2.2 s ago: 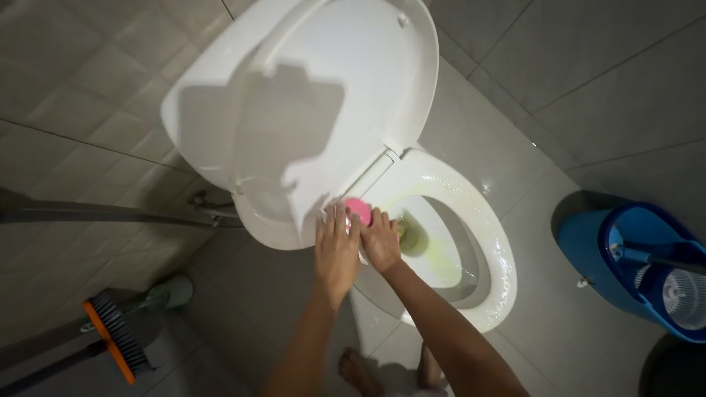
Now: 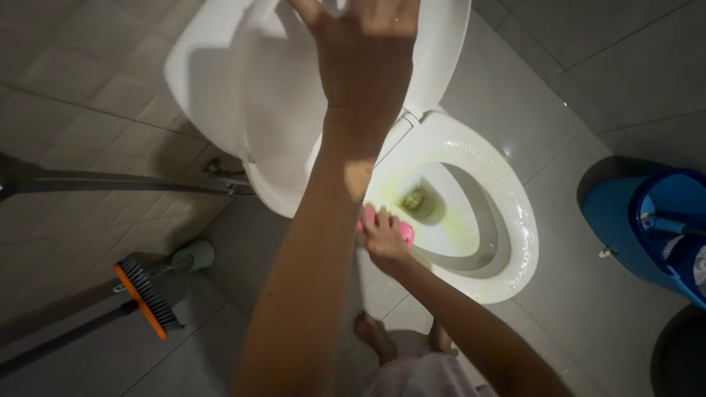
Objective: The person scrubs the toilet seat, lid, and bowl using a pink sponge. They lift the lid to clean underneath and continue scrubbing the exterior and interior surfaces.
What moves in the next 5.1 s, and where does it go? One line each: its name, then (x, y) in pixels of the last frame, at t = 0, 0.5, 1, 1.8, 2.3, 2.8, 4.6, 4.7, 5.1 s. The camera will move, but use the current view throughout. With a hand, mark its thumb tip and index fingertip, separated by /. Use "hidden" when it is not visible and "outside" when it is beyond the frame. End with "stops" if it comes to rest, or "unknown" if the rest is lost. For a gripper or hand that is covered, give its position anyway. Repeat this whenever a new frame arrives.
pink scrub sponge: (388, 229) (391, 225) (379, 222) (385, 201) (392, 187) (432, 137) (391, 221) (390, 209) (386, 206)
white toilet lid: hidden (344, 83) (343, 80) (341, 75) (345, 87) (342, 86) (354, 71) stops
right hand: (365, 240)/(354, 227) (368, 233)/(365, 215) (375, 236)/(353, 218) (375, 219)/(355, 203) (382, 201)/(361, 188) (420, 161)/(411, 127) (386, 233)/(358, 214) (380, 221)/(354, 199) (373, 216)/(349, 199)

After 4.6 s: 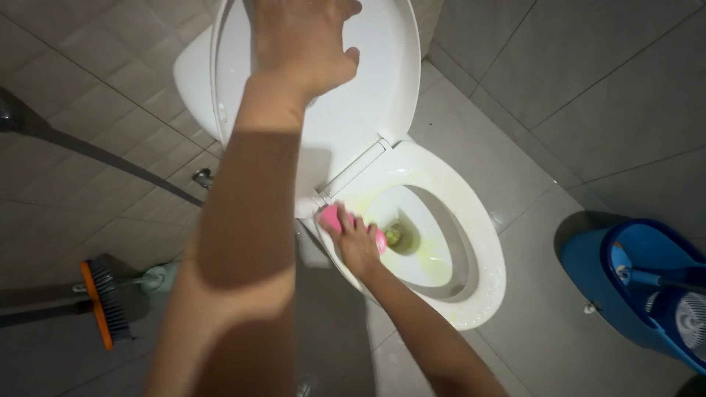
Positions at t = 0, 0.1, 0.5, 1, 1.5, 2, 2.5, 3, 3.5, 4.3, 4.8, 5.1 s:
pink scrub sponge: (350, 227) (350, 216) (346, 213) (345, 205) (353, 248) (347, 252) (346, 244) (352, 250) (349, 257) (348, 256) (350, 247) (339, 236)
left hand: (350, 50)/(350, 6) (351, 47)/(341, 13) (347, 51)/(348, 8) (318, 71)/(327, 21) (347, 289)/(338, 277) (386, 289)/(350, 276) (389, 289)/(348, 280) (389, 286)/(348, 276) (378, 270)/(342, 274) (379, 273)/(338, 270) (376, 269)/(341, 268) (373, 273)/(338, 267)
right hand: (344, 239)/(318, 217) (340, 228)/(315, 203) (333, 223)/(310, 203) (337, 217)/(308, 204) (350, 268)/(327, 252) (343, 268)/(321, 268) (346, 259)/(321, 255) (351, 265)/(324, 259) (348, 273)/(321, 264) (346, 275)/(321, 266) (350, 264)/(326, 254) (331, 248)/(314, 247)

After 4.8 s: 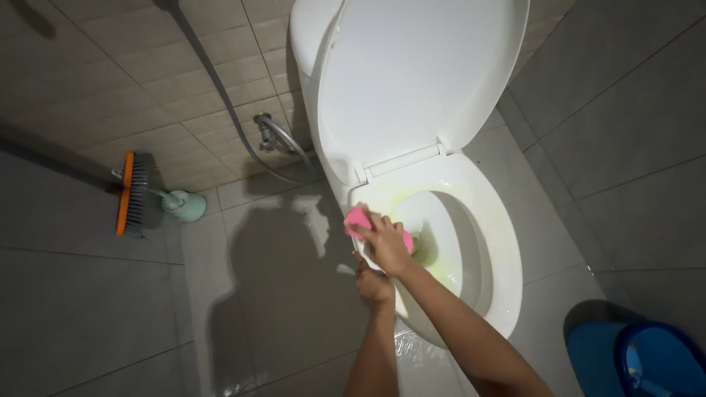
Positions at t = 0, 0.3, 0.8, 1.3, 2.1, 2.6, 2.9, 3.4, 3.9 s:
pink scrub sponge: (374, 230) (369, 215) (381, 200) (493, 187) (503, 212) (486, 188) (482, 200) (484, 217) (489, 285)
left hand: (386, 265)/(353, 252) (381, 269)/(350, 249) (384, 267)/(350, 245) (388, 266)/(351, 242) (388, 265)/(351, 237) stops
right hand: (367, 247)/(349, 228) (357, 224)/(343, 215) (377, 208)/(355, 193) (483, 194)/(470, 178) (500, 226)/(469, 212) (482, 202)/(455, 188) (484, 207)/(455, 193) (475, 232)/(455, 210) (493, 290)/(484, 271)

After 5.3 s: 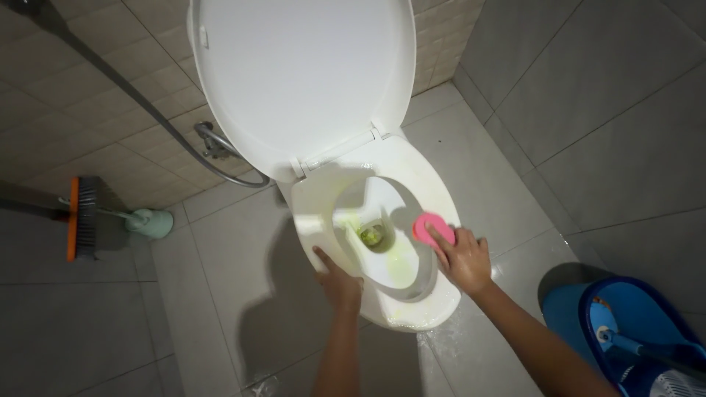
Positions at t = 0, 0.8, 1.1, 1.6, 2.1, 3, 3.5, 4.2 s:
pink scrub sponge: (439, 234) (439, 290) (405, 287) (443, 271) (434, 279) (442, 273) (408, 314) (355, 287)
left hand: (360, 279)/(311, 249) (350, 274)/(311, 247) (350, 285)/(310, 250) (350, 283)/(313, 250) (348, 283)/(310, 250) (351, 281)/(308, 249) (357, 280)/(307, 249) (335, 280)/(311, 258)
right hand: (435, 246)/(429, 223) (437, 306)/(435, 277) (407, 306)/(397, 279) (445, 292)/(431, 269) (440, 296)/(420, 273) (446, 285)/(427, 264) (412, 333)/(399, 304) (362, 307)/(346, 280)

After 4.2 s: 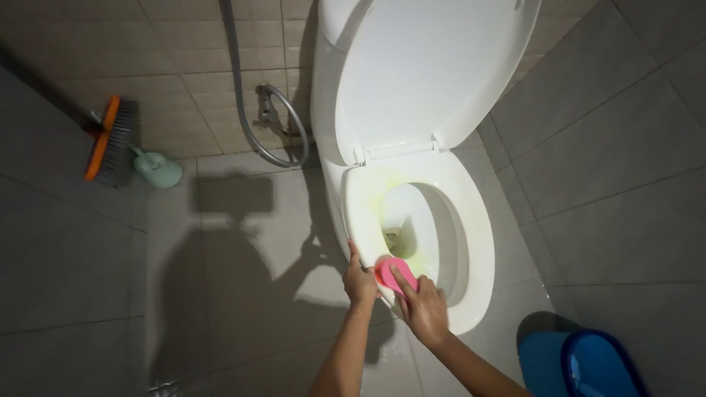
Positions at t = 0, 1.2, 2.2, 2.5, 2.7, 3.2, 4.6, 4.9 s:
pink scrub sponge: (398, 277) (363, 242) (468, 341) (447, 340) (444, 343) (435, 330) (371, 243) (438, 292)
left hand: (370, 268)/(350, 241) (364, 281)/(359, 264) (394, 290)/(381, 256) (391, 287)/(383, 255) (394, 291)/(382, 257) (392, 291)/(377, 255) (344, 262)/(337, 247) (359, 275)/(362, 259)
right hand: (399, 298)/(393, 267) (367, 272)/(350, 235) (476, 353)/(449, 340) (455, 356)/(439, 342) (434, 352)/(434, 327) (422, 343)/(414, 326) (358, 258)/(356, 225) (433, 303)/(430, 277)

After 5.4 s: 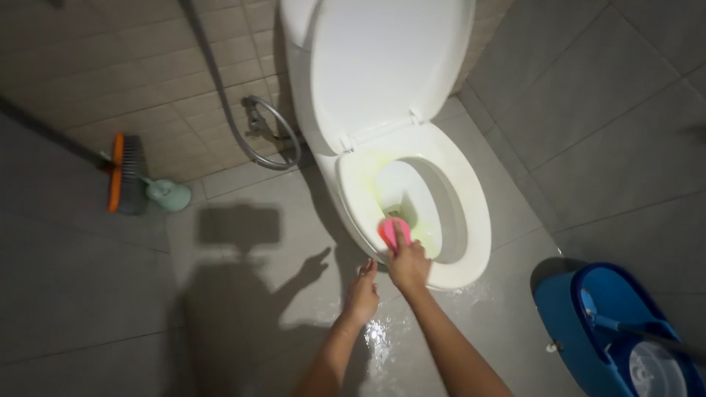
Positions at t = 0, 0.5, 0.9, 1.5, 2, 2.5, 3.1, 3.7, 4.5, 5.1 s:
pink scrub sponge: (396, 235) (446, 268) (385, 233) (361, 170) (375, 158) (397, 148) (462, 171) (457, 217) (468, 239) (357, 186)
left hand: (370, 285)/(370, 258) (360, 271)/(370, 243) (373, 250)/(368, 229) (339, 209)/(345, 183) (354, 191)/(361, 165) (357, 201)/(365, 167) (359, 199)/(367, 165) (358, 202)/(367, 169) (359, 201)/(370, 167) (352, 171)/(355, 153)
right hand: (382, 255)/(396, 223) (439, 284)/(447, 258) (377, 248)/(387, 220) (354, 188)/(366, 161) (369, 172)/(385, 145) (392, 156)/(407, 138) (464, 189)/(465, 157) (450, 223)/(442, 209) (449, 239)/(446, 231) (349, 205)/(358, 180)

